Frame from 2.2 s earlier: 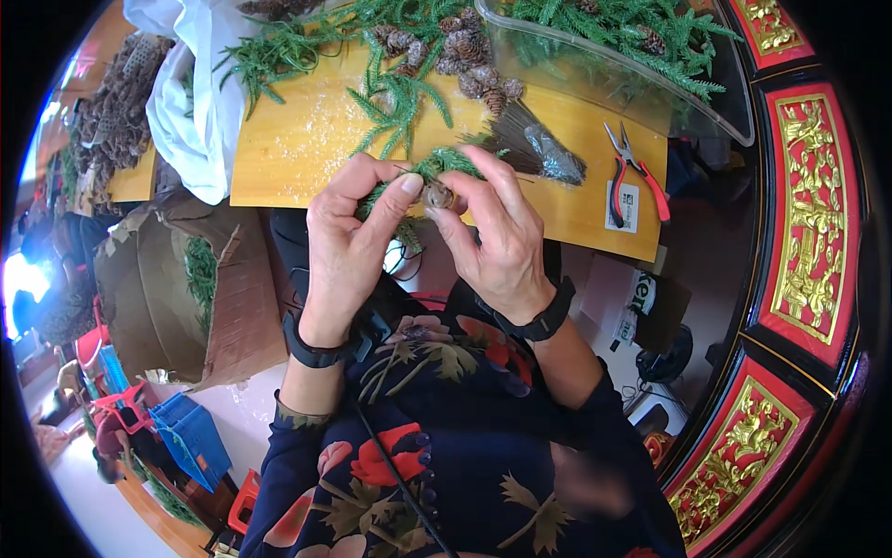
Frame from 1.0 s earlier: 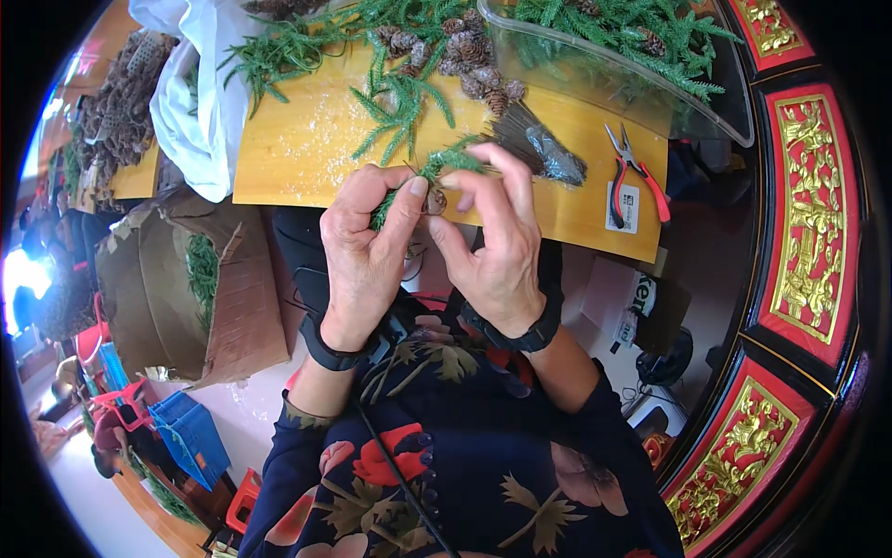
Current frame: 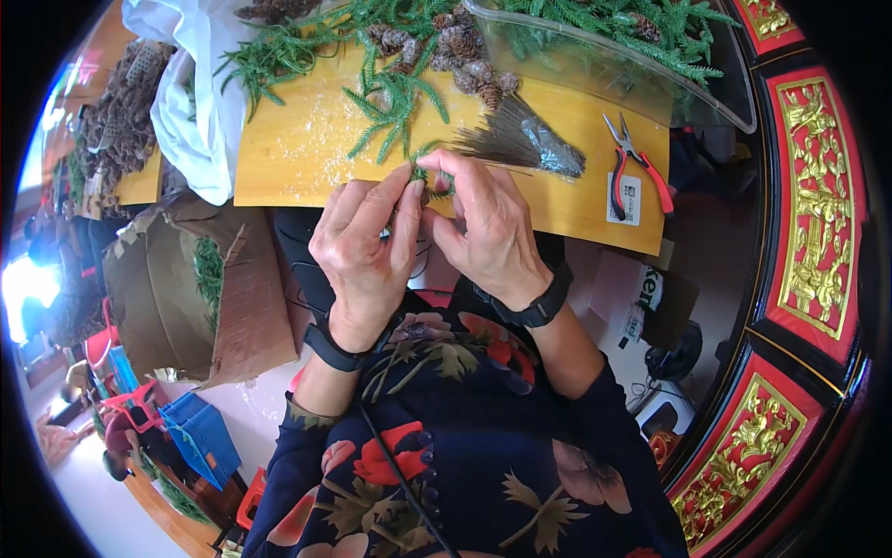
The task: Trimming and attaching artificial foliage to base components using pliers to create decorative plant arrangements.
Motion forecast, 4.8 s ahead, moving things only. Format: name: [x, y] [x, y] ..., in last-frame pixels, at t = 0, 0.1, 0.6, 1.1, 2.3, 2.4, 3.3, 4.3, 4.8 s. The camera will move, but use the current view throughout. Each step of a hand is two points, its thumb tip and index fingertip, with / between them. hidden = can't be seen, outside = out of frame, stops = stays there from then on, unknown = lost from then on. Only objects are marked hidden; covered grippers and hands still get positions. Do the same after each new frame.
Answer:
green artificial pine sprig with pine cone: [425, 181] [427, 181] [421, 192] [412, 243] [325, 251] [323, 244] [302, 240] [339, 214] [344, 225]
left hand: [414, 192]/[407, 172] [413, 191]/[406, 170] [409, 190]/[408, 176] [400, 219]/[411, 210] [336, 209]/[349, 204] [336, 205]/[346, 201] [308, 202]/[320, 196] [344, 186]/[351, 184] [344, 191]/[356, 188]
right hand: [432, 211]/[425, 158] [433, 210]/[426, 156] [433, 208]/[441, 154] [439, 203]/[429, 191] [347, 209]/[336, 196] [344, 201]/[337, 190] [335, 191]/[301, 188] [559, 168]/[602, 126] [599, 194]/[631, 166]

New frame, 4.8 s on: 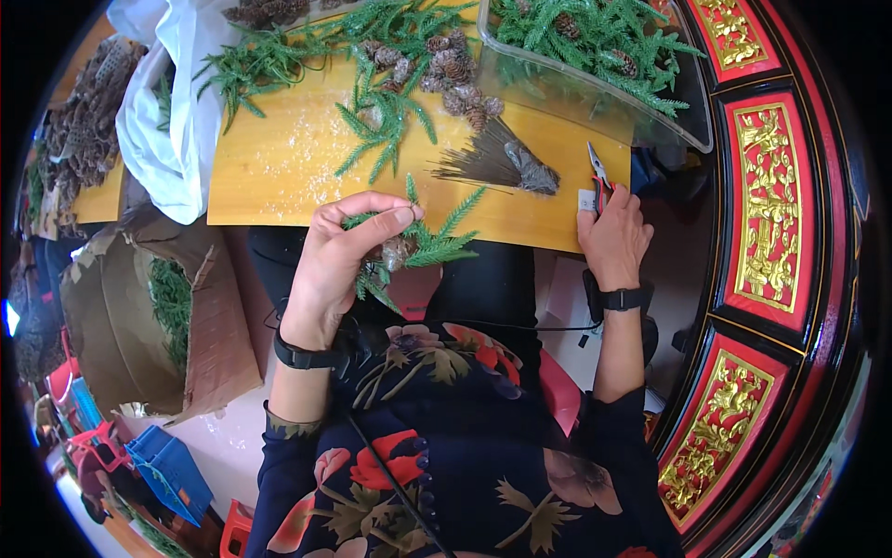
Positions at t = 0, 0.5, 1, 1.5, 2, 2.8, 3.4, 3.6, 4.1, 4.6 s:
green artificial pine sprig with pine cone: [401, 247] [406, 264] [405, 305] [392, 335] [392, 329] [378, 224] [374, 229] [383, 227] [399, 231] [385, 228]
red-handled needle-nose pliers: [601, 179] [571, 187] [470, 225] [459, 230] [447, 236] [440, 204] [447, 210] [439, 210] [440, 208] [430, 211]
left hand: [404, 213]/[412, 210] [395, 219]/[409, 219] [398, 260]/[418, 268] [388, 290]/[404, 309] [383, 287]/[403, 310] [384, 220]/[379, 207] [386, 223]/[388, 208] [388, 221]/[390, 206] [394, 219]/[400, 202] [379, 220]/[386, 205]
right hand: [592, 213]/[618, 189] [571, 208]/[583, 183] [498, 237]/[477, 197] [481, 225]/[450, 199] [464, 227]/[433, 209] [471, 238]/[468, 226] [475, 244]/[475, 224] [471, 244]/[469, 225] [463, 239]/[469, 228] [457, 241]/[463, 228]

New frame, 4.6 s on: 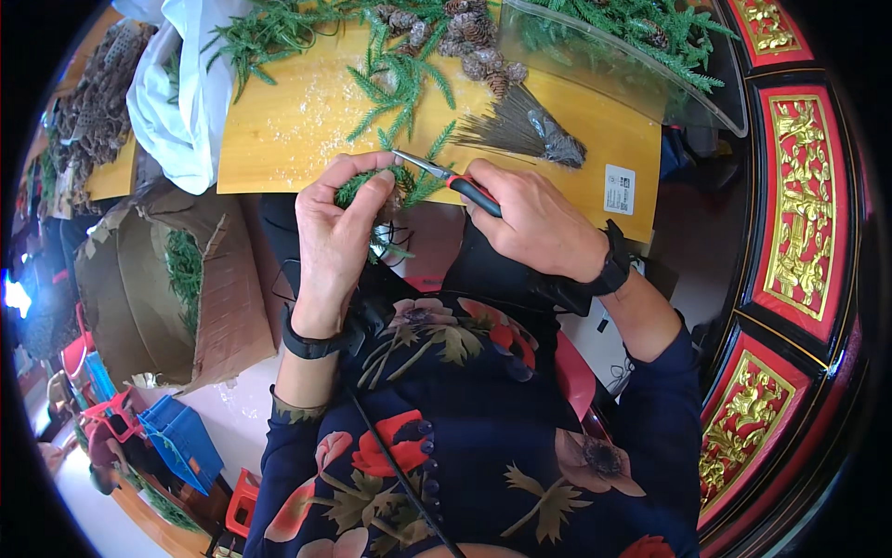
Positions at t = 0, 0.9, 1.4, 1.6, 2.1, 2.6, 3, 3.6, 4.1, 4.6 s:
green artificial pine sprig with pine cone: [392, 188] [359, 204] [344, 190] [350, 188] [359, 188] [360, 189] [367, 194] [374, 202] [374, 194] [388, 203]
red-handled needle-nose pliers: [449, 177] [401, 160] [391, 151] [401, 162] [412, 172] [412, 174] [418, 172] [427, 180] [441, 165] [452, 172]
left hand: [385, 179]/[393, 163] [332, 171]/[345, 156] [331, 186]/[328, 152] [341, 194]/[335, 152] [360, 200]/[355, 157] [360, 196]/[356, 152] [358, 202]/[358, 159] [365, 206]/[371, 165] [369, 197]/[369, 157] [376, 202]/[387, 156]
right hand: [473, 205]/[480, 192] [445, 171]/[445, 152] [446, 167]/[441, 137] [447, 193]/[434, 161] [452, 204]/[431, 180] [446, 208]/[440, 175] [450, 204]/[441, 171] [453, 204]/[446, 177] [461, 201]/[465, 176] [484, 202]/[486, 177]

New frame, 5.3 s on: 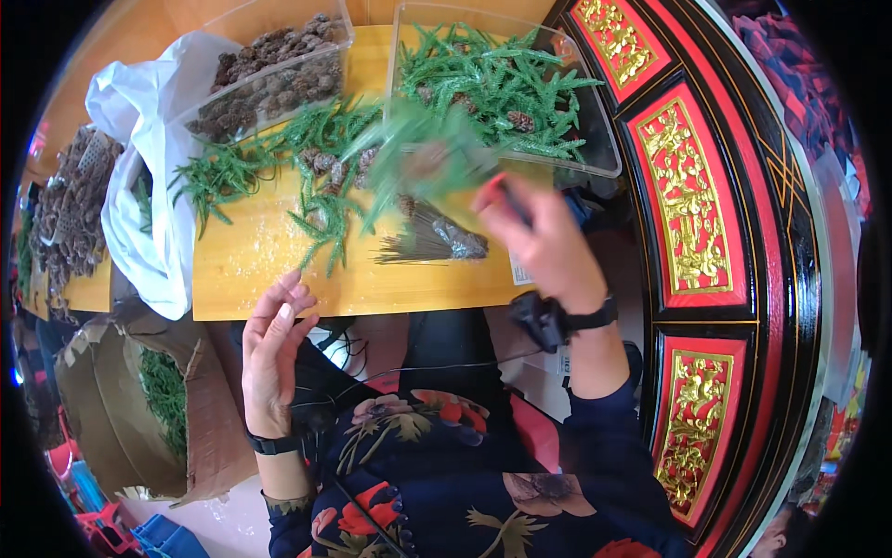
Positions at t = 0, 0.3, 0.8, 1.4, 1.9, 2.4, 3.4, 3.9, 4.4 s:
green artificial pine sprig with pine cone: [425, 156] [570, 127] stops
red-handled needle-nose pliers: [493, 184] [613, 138] [542, 233] [532, 224] stops
thin brown wire: [425, 265] [425, 265] [425, 265] [425, 265] [434, 285] [396, 292] [465, 271] [388, 278] [259, 312]
small frosted pine cone: [406, 205] [406, 205] [406, 205] [406, 205] [406, 205] [406, 205] [423, 192] [361, 262] [302, 300]
left hand: [290, 303]/[296, 275] [304, 306]/[312, 281] [319, 291]/[311, 270] [428, 286]/[435, 263] [432, 312]/[437, 282] [412, 332]/[422, 308] [445, 202]/[428, 192] [350, 267]/[342, 244] [240, 324]/[236, 302]
right hand: [487, 212]/[486, 209] [593, 158]/[602, 153] [522, 254]/[535, 232] [519, 250]/[543, 227] [521, 261]/[543, 238] [478, 290]/[487, 271] [483, 289]/[474, 284] [401, 289]/[397, 281] [265, 316]/[257, 310]

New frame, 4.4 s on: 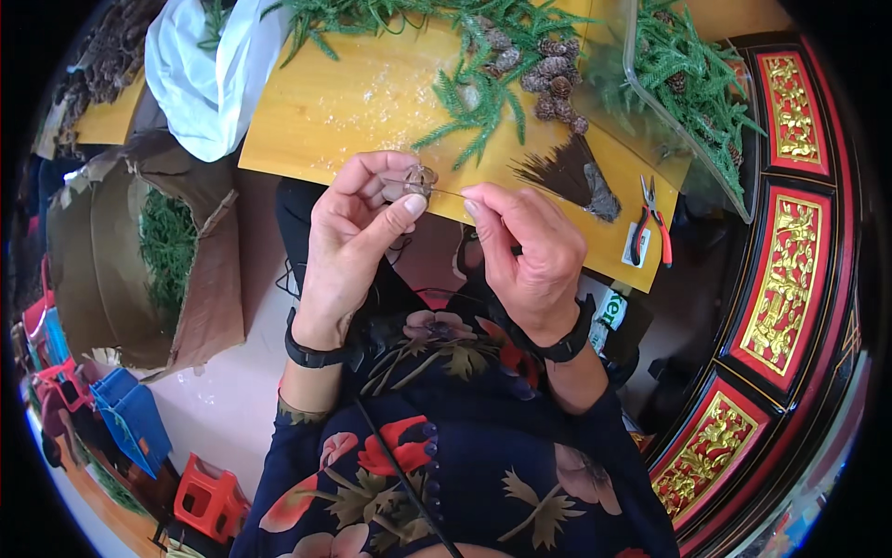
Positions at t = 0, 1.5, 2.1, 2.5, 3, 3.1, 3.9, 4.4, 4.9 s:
thin brown wire: [435, 190] [430, 201] [432, 207] [431, 211] [450, 222] [450, 222] [459, 212] [469, 200] [499, 204]
small frosted pine cone: [420, 181] [435, 209] [445, 223] [449, 231] [450, 241] [449, 238] [444, 239] [462, 241] [480, 239]
left hand: [418, 202]/[413, 162] [436, 200]/[464, 186] [459, 218]/[477, 202] [466, 223]/[481, 212] [482, 224]/[496, 226] [481, 222]/[495, 224] [479, 228]/[471, 200] [514, 224]/[517, 215] [540, 229]/[547, 238]
right hand: [478, 206]/[476, 194] [503, 221]/[509, 216] [519, 221]/[518, 219] [523, 226]/[522, 224] [527, 242]/[530, 235] [528, 241]/[532, 235] [507, 234]/[496, 214] [522, 219]/[509, 218] [561, 226]/[556, 228]

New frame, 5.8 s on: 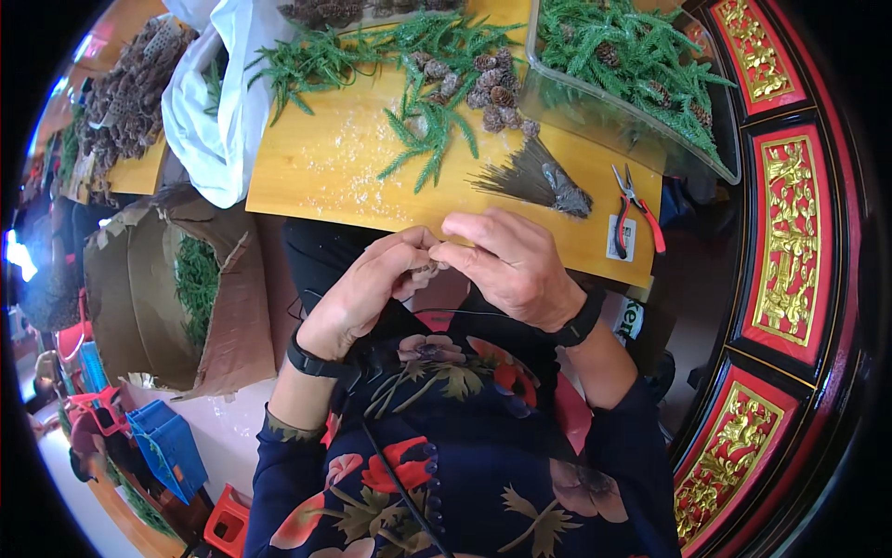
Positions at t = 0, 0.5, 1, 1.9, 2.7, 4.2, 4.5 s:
thin brown wire: [436, 255] [434, 230] [441, 235] [493, 203] [451, 289] [403, 543] [430, 547]
small frosted pine cone: [420, 273] [420, 239] [436, 247] [463, 228] [426, 302] [389, 541] [416, 547]
green artificial pine sprig: [429, 137] [429, 137] [429, 137] [429, 137] [422, 104] [411, 375] [414, 367]
left hand: [427, 253]/[436, 262] [438, 240]/[434, 232] [439, 244]/[438, 208] [482, 231]/[463, 179] [383, 100]/[375, 98] [361, 531]/[350, 521] [377, 524]/[375, 510]
right hand: [465, 259]/[447, 247] [455, 238]/[448, 227] [473, 228]/[457, 215] [496, 219]/[500, 213] [454, 296]/[458, 294] [406, 544]/[409, 547] [430, 548]/[432, 550]

